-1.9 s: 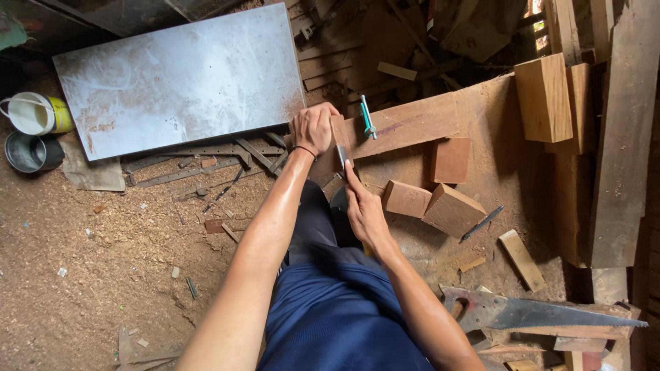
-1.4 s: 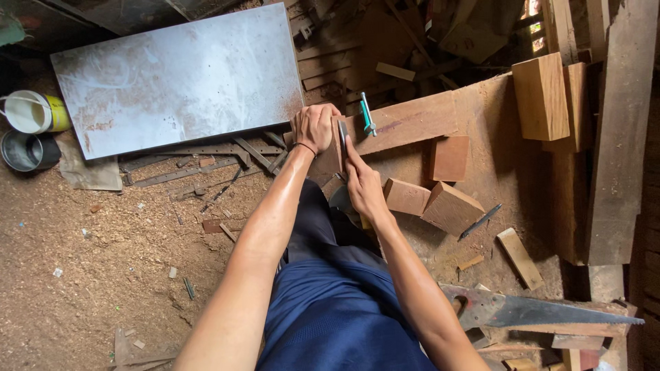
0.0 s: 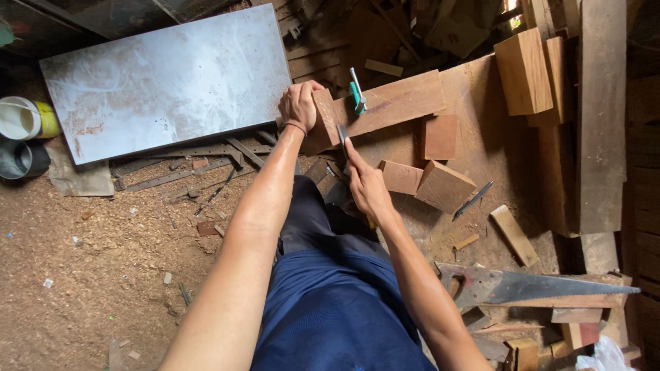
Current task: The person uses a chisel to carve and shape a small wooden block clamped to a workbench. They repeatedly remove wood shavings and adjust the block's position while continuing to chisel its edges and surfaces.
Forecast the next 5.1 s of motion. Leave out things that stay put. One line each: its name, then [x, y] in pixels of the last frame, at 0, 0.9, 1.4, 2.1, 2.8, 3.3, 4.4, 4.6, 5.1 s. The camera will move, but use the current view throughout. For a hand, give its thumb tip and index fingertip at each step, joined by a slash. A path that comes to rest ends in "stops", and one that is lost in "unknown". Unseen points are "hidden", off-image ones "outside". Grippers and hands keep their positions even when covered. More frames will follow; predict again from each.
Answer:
chisel with yellow handle: [350, 160] [352, 160] [349, 154] [344, 147] [341, 130] [341, 137] [335, 137] [333, 134] [335, 144]
left hand: [311, 85]/[320, 92] [307, 84]/[321, 89] [308, 82]/[320, 88] [308, 83]/[321, 89] [317, 84]/[325, 88] [322, 87]/[326, 92] [320, 92]/[330, 98] [321, 92]/[331, 98] [325, 98]/[330, 100]
right hand: [352, 167]/[351, 138] [354, 164]/[353, 133] [353, 160]/[350, 136] [344, 144]/[341, 117] [345, 132]/[341, 110] [340, 130]/[332, 115] [333, 132]/[332, 104] [334, 131]/[334, 107] [338, 140]/[333, 121]

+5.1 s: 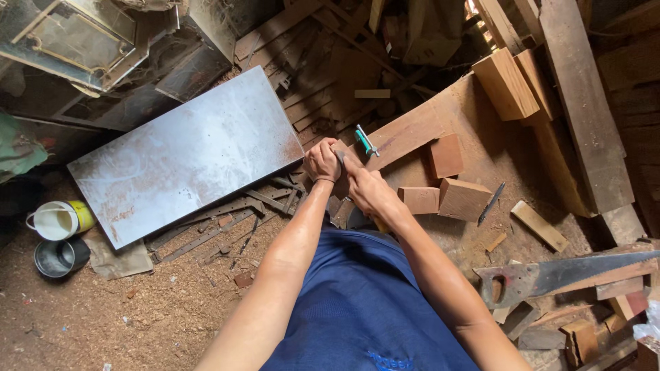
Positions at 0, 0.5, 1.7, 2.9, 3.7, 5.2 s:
chisel with yellow handle: [352, 179] [355, 177] [362, 179] [370, 187] [378, 192] [363, 189]
right hand: [354, 175]/[346, 160] [355, 169]/[345, 156] [359, 170]/[356, 170] [371, 186]/[363, 163] [376, 190]/[369, 166] [361, 190]/[353, 166]

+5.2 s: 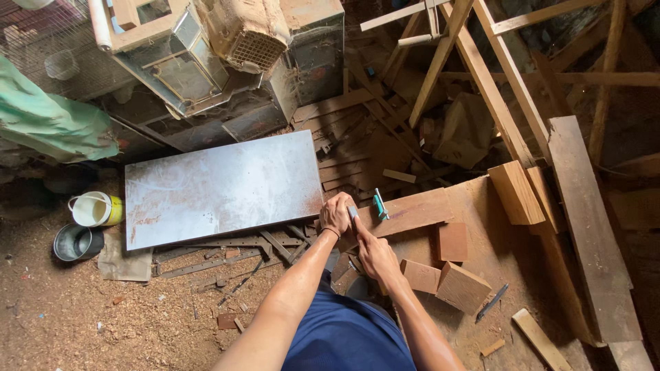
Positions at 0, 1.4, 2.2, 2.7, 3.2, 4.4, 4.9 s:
small reddish wooden block: [350, 225] [349, 219] [345, 206] stops
chisel with yellow handle: [362, 237] [357, 232] [360, 236] [358, 222] [362, 235] [359, 225] [353, 224]
left hand: [345, 197]/[351, 200] [344, 191]/[350, 194] [336, 183]/[343, 185] [335, 184]/[343, 186] [335, 180]/[343, 183] [336, 184]/[343, 187] [333, 189]/[340, 187]

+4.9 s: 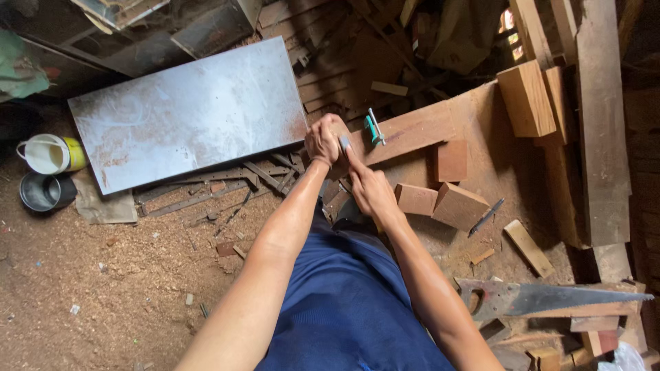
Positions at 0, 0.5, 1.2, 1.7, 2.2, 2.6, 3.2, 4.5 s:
small reddish wooden block: [339, 144] [341, 144] [341, 149] [335, 148] [338, 146] [333, 136] [332, 131] [334, 147]
chisel with yellow handle: [353, 168] [355, 173] [367, 172] [354, 152] [359, 154] [363, 146] [385, 139] [366, 116]
left hand: [326, 122]/[334, 118] [331, 120]/[340, 121] [333, 116]/[343, 123] [330, 118]/[329, 110] [343, 177]/[327, 148] [324, 154]/[320, 131] [324, 148]/[320, 116] [339, 160]/[335, 133]
right hand: [354, 173]/[350, 148] [352, 175]/[347, 146] [365, 190]/[369, 167] [336, 163]/[352, 155] [345, 162]/[354, 159] [364, 158]/[364, 145] [364, 164]/[374, 146] [353, 96]/[357, 122]

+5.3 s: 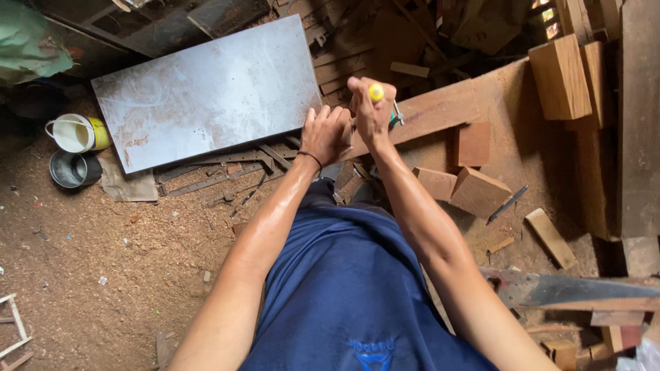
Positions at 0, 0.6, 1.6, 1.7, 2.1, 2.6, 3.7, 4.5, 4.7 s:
chisel with yellow handle: [370, 101] [375, 98] [368, 98] [383, 109] [372, 102] [384, 100] [380, 106] [370, 104] [370, 106]
right hand: [355, 79]/[362, 107] [361, 76]/[364, 103] [351, 77]/[357, 101] [375, 90]/[369, 111] [357, 82]/[355, 105] [375, 81]/[378, 101] [369, 87]/[361, 101] [354, 88]/[351, 103] [353, 88]/[355, 107]

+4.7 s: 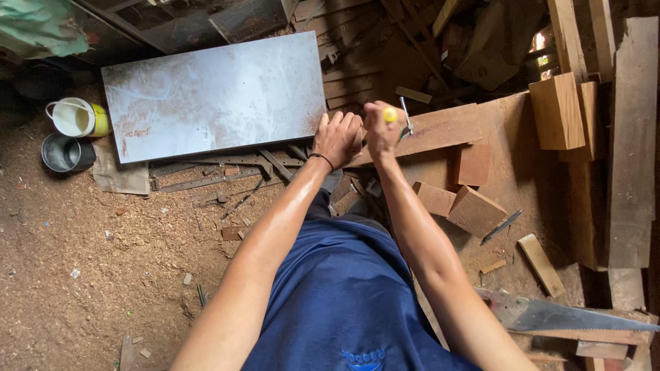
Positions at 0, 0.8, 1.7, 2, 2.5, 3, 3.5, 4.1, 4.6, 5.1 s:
small reddish wooden block: [357, 140] [356, 144] [353, 131] [350, 137] [340, 140] [345, 146] [341, 147] [347, 145] stops
chisel with yellow handle: [385, 118] [388, 102] [379, 102] [397, 104] [417, 116] [386, 109] [367, 114] [375, 111] [363, 105] [373, 107]
left hand: [360, 146]/[355, 124] [360, 151]/[362, 115] [357, 144]/[356, 111] [361, 141]/[349, 111] [354, 118]/[341, 108] [345, 113]/[342, 120] [342, 117]/[342, 124] [350, 116]/[346, 122] stops
right hand: [370, 100]/[370, 118] [371, 81]/[378, 106] [369, 81]/[363, 95] [385, 83]/[385, 107] [411, 93]/[407, 122] [386, 87]/[382, 114] [374, 91]/[372, 114] [403, 84]/[396, 107] [368, 62]/[366, 90] [399, 75]/[389, 101]

